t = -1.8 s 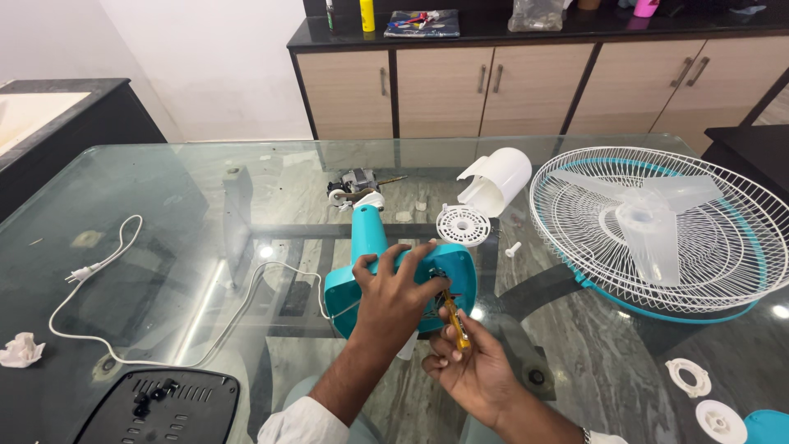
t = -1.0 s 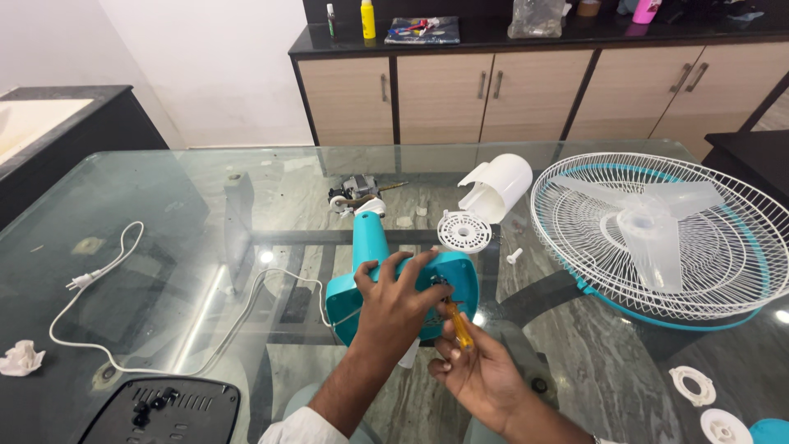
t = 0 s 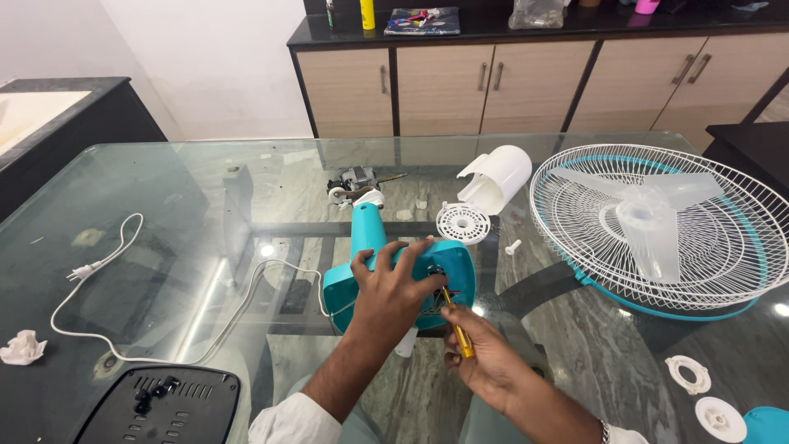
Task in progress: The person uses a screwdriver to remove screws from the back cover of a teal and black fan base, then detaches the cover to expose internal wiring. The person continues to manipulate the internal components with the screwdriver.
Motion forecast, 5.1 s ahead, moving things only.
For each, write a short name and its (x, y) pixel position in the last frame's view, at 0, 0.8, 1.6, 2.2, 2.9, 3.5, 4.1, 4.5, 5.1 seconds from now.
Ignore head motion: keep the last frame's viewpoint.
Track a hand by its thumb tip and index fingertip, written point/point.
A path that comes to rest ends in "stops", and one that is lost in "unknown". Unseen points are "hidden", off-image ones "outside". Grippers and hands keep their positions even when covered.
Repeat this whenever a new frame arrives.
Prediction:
yellow-handled screwdriver: (457, 328) (461, 319) (455, 309) (459, 313) (461, 313) (477, 314) (495, 292) (502, 300) (510, 309)
left hand: (428, 290)/(440, 283) (431, 287)/(441, 283) (434, 287)/(435, 282) (431, 283)/(431, 280) (424, 281)/(433, 271) (420, 278)/(433, 272) (407, 285)/(401, 279) (224, 371)/(224, 364) (209, 390)/(204, 369)
right hand: (449, 309)/(447, 315) (452, 292)/(448, 305) (463, 291)/(439, 298) (455, 294)/(436, 300) (458, 291)/(438, 292) (469, 276)/(452, 295) (493, 263)/(485, 276) (452, 279)/(449, 295) (466, 280)/(463, 287)

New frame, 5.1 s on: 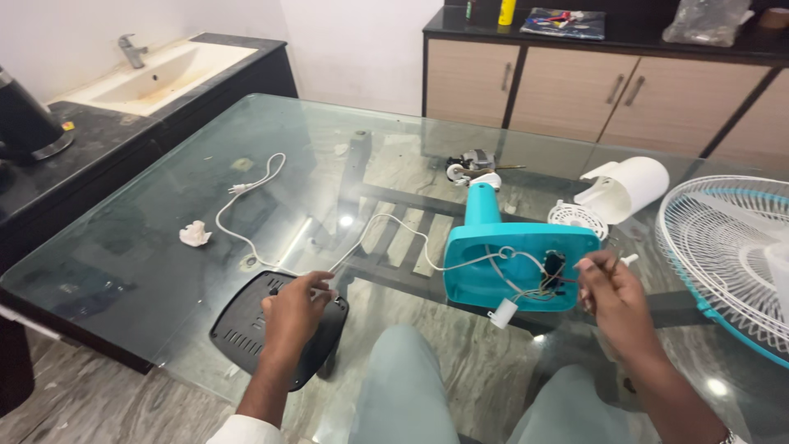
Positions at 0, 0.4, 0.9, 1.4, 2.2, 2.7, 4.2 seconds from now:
yellow-handled screwdriver: (618, 312) (621, 321) (565, 341) (557, 341) (560, 338) (564, 334) (550, 324)
left hand: (334, 294)/(332, 277) (466, 280)/(465, 264) (542, 293)/(556, 259) (539, 286)/(553, 258) (538, 283)/(555, 261) (538, 284)/(555, 262) (547, 272)/(569, 245)
right hand: (588, 265)/(582, 272) (621, 305)/(617, 302) (569, 329)/(554, 326) (559, 327)/(546, 324) (568, 322)/(545, 320) (571, 324)/(549, 317) (559, 308)/(542, 309)

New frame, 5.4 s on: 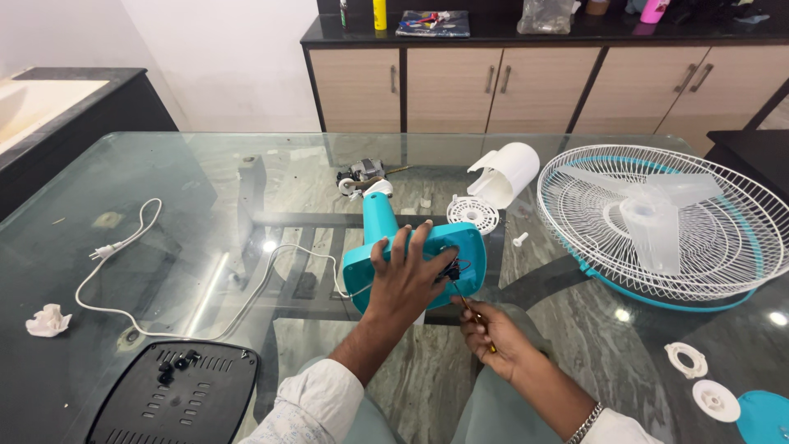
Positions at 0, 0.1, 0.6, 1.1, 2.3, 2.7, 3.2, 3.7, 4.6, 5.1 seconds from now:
right hand: (470, 302)/(455, 301) (468, 300)/(455, 299) (467, 298)/(449, 296) (466, 293)/(450, 288) (457, 293)/(450, 293) (460, 291)/(454, 304) (453, 291)/(449, 295) (460, 292)/(444, 299) stops

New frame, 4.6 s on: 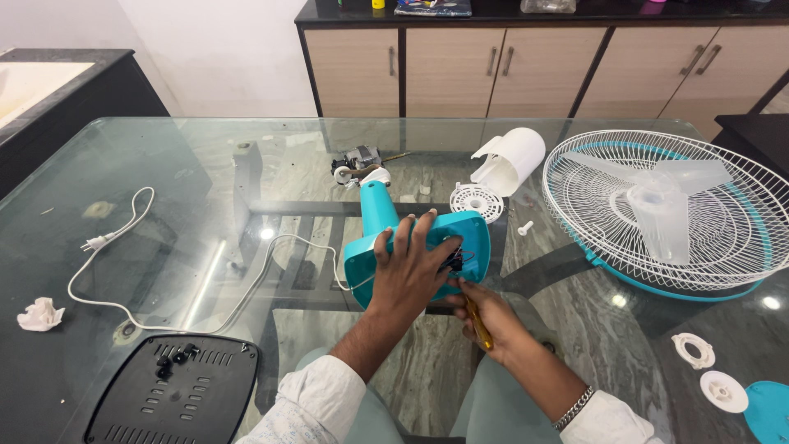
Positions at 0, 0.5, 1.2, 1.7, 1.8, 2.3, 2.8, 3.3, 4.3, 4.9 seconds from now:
yellow-handled screwdriver: (476, 319) (477, 317) (484, 316) (490, 316) (491, 317) (489, 316) (488, 316) (480, 321) (480, 310) (472, 265)
right hand: (466, 282)/(453, 285) (467, 283)/(455, 285) (466, 291)/(459, 287) (473, 285)/(455, 283) (476, 287)/(456, 283) (464, 289)/(460, 284) (470, 279)/(459, 284) (469, 280)/(459, 283) (471, 292)/(457, 283) (479, 262)/(461, 262)

